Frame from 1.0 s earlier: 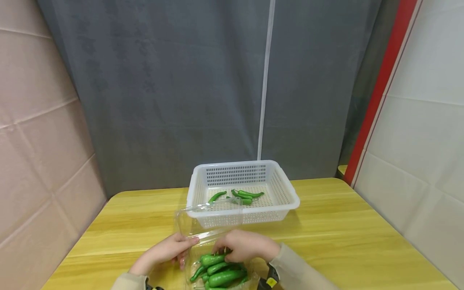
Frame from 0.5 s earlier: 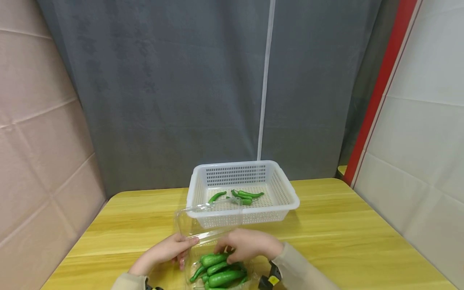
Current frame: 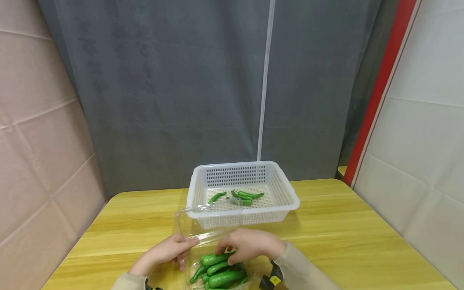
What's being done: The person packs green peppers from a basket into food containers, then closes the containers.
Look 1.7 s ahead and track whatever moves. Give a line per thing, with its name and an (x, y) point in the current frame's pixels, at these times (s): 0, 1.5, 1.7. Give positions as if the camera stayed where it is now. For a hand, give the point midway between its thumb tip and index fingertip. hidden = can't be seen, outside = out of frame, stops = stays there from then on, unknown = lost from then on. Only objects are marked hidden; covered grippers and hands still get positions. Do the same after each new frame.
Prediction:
right hand: (222, 262) (249, 206) unknown

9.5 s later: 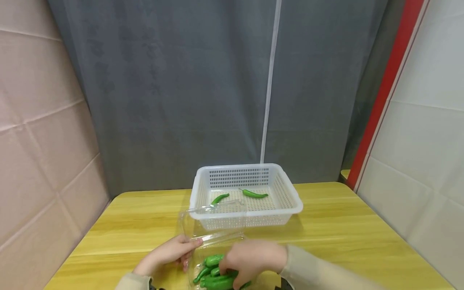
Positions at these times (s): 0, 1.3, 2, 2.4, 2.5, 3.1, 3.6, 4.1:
pair of green peppers: (220, 282) (224, 284) (227, 285) (228, 284) (228, 285) (228, 285) (232, 283) (232, 283)
right hand: (230, 288) (231, 288) (233, 286) (234, 286) (234, 287) (232, 288) (238, 273) (255, 236)

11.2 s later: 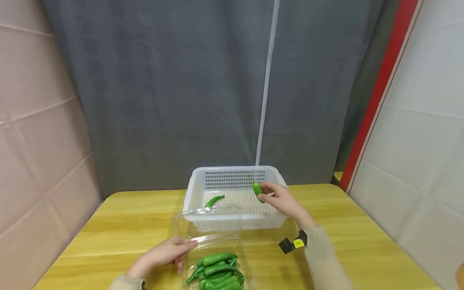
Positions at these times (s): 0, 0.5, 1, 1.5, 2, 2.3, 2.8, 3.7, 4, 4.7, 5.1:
long-stemmed green pepper: (258, 191) (259, 193) (224, 251) (215, 270) (214, 274) (213, 277) (212, 278) (215, 275) (215, 274) (220, 273) (220, 273)
right hand: (257, 194) (258, 200) (224, 257) (217, 276) (216, 279) (215, 281) (214, 282) (215, 277) (217, 274) (235, 251) unknown

